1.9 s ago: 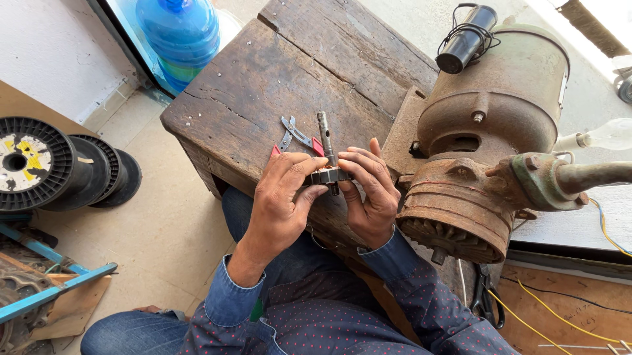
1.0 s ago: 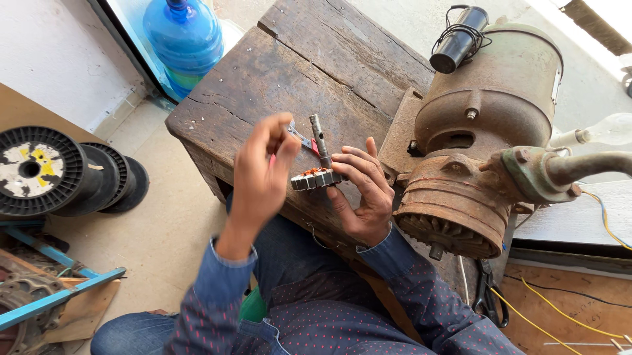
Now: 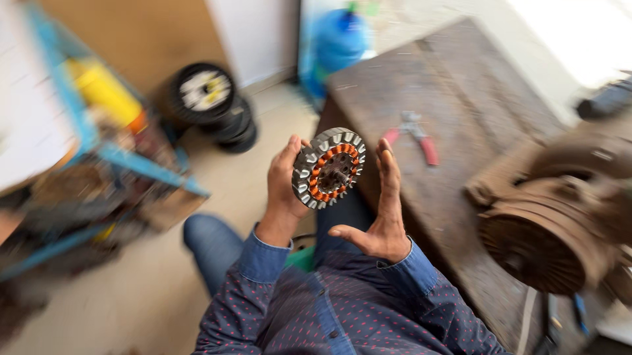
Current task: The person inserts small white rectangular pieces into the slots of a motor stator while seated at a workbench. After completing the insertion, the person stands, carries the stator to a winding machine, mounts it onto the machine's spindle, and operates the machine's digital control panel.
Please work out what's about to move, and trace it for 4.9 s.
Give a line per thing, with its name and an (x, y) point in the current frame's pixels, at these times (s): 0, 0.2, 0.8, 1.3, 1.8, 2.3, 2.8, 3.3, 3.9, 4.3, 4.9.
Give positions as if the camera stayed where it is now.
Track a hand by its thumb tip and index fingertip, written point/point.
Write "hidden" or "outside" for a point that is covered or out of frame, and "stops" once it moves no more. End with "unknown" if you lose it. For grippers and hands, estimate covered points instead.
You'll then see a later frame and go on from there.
copper-wound motor stator with shaft: (329, 169) (274, 194) (214, 241) (176, 263) (121, 310) outside (132, 325) (192, 276) (239, 258) (247, 257) (113, 305)
left hand: (290, 137)/(308, 148) (232, 184)/(259, 174) (190, 262)/(203, 257) (180, 291)/(186, 282) (133, 333)/(153, 328) outside (151, 340)/(124, 332) (194, 296)/(193, 283) (240, 273)/(244, 280) (249, 278)/(252, 285) (123, 338)/(129, 330)
right hand: (330, 234)/(390, 152) (278, 254)/(297, 161) (229, 281)/(203, 198) (193, 287)/(157, 225) (221, 221)/(209, 209) (263, 199)/(260, 201) (263, 203)/(260, 203) (268, 182)/(263, 176) (315, 179)/(316, 176) (300, 191)/(305, 186) (240, 185)/(243, 179)

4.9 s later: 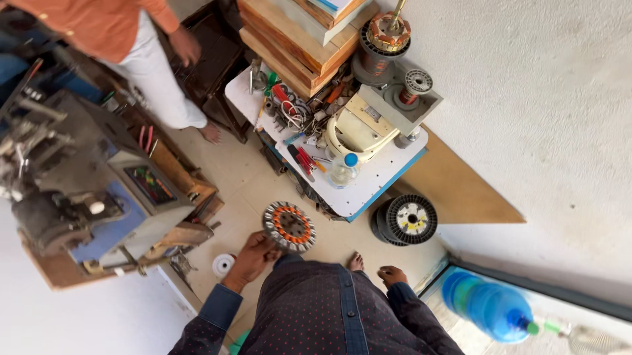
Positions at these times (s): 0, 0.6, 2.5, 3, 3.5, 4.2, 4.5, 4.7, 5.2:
copper-wound motor stator with shaft: (289, 227) (313, 237) (316, 238) (274, 211) (242, 194) (208, 175) (176, 150) (137, 140) (15, 116)
left hand: (274, 239)/(279, 242) (309, 256)/(312, 258) (321, 258)/(322, 258) (280, 231)/(282, 233) (245, 214)/(243, 216) (201, 196)/(213, 200) (169, 174)/(185, 179) (120, 160)/(140, 162) (29, 137)/(48, 136)
right hand: (370, 264)/(375, 259) (408, 220)/(409, 214) unknown

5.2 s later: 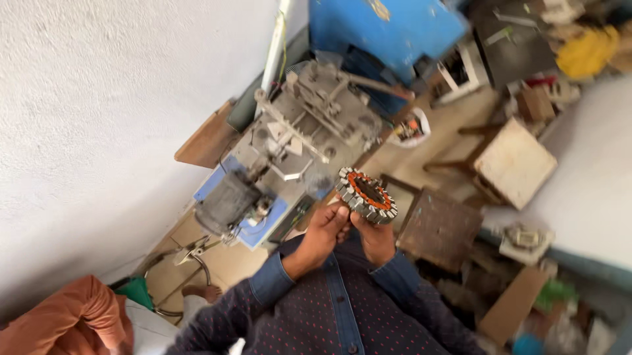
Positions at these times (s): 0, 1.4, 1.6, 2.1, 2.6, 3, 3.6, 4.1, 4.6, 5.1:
copper-wound motor stator with shaft: (366, 195) (356, 103) (352, 106) (345, 107) (337, 92) (338, 72) (314, 92) (308, 93) (305, 90) (298, 86)
left hand: (345, 208)/(349, 223) (357, 126)/(371, 132) (353, 126)/(368, 130) (350, 127)/(366, 124) (343, 115)/(362, 112) (352, 135)/(343, 138) (361, 132)/(347, 136) (362, 131)/(348, 133) (362, 128)/(348, 131) (361, 125)/(346, 126)
right hand: (354, 215)/(351, 196) (373, 109)/(353, 119) (365, 108)/(348, 121) (356, 105)/(345, 125) (349, 91)/(337, 105) (335, 76)/(328, 81) (305, 96)/(301, 103) (300, 99)/(295, 105) (294, 95)/(290, 101) (286, 89)/(284, 96)

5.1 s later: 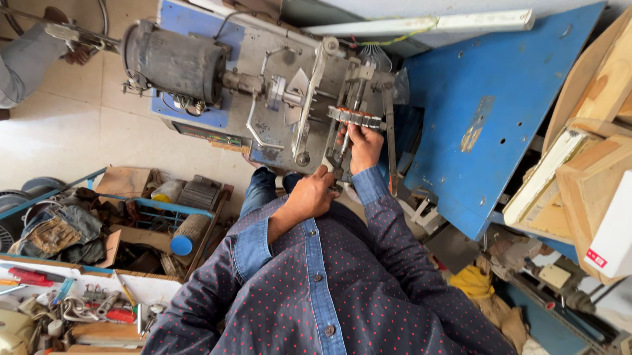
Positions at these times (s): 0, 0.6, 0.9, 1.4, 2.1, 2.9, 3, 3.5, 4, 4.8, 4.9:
left hand: (342, 195)/(335, 180) (341, 196)/(335, 179) (341, 196)/(337, 179) (342, 197)/(334, 184) (344, 182)/(329, 162) (354, 191)/(324, 156) (355, 190)/(330, 153) (347, 190)/(323, 157) (353, 186)/(328, 149) (349, 187)/(325, 156) (352, 190)/(324, 158)
right hand: (347, 105)/(338, 104) (346, 103)/(338, 97) (347, 102)/(337, 102) (346, 109)/(337, 105) (340, 129)/(326, 131) (338, 127)/(327, 129) (337, 126)/(326, 129) (337, 127)/(326, 129) (338, 125)/(326, 127) (333, 128)/(322, 129) (333, 128)/(322, 129)

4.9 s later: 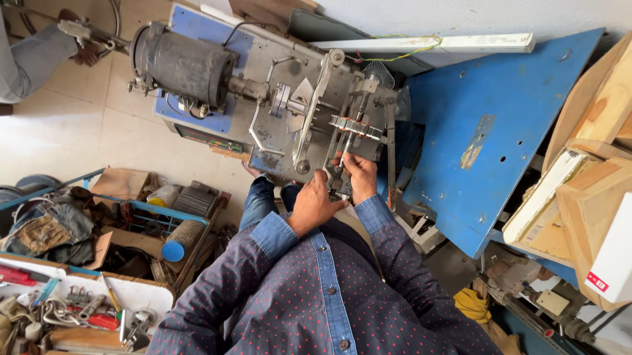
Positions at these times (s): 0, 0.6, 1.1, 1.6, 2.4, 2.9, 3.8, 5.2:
dark brown wooden stool: hidden hidden hidden hidden (255, 226) (265, 228) (283, 235) (283, 235)
left hand: (353, 201)/(327, 168) (224, 137)/(231, 145) (222, 127)/(216, 141) (263, 171)/(258, 174) (260, 179)/(259, 184) (252, 169)/(251, 170) (226, 179)/(193, 169) (215, 140)/(187, 130)
right hand: (337, 137)/(326, 139) (329, 135)/(315, 139) (347, 135)/(328, 139) (325, 193)/(322, 201) (236, 235)/(241, 227) (252, 228)/(258, 228) (280, 235)/(283, 228) (365, 232)/(362, 239)

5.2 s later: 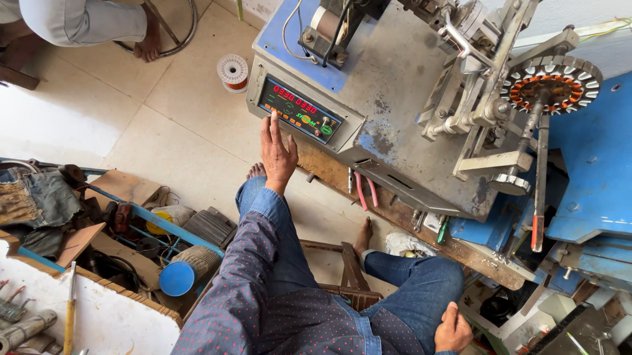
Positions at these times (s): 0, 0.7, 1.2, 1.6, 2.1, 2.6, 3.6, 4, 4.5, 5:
left hand: (291, 136)/(271, 109) (284, 139)/(270, 108) (280, 146)/(270, 109) stops

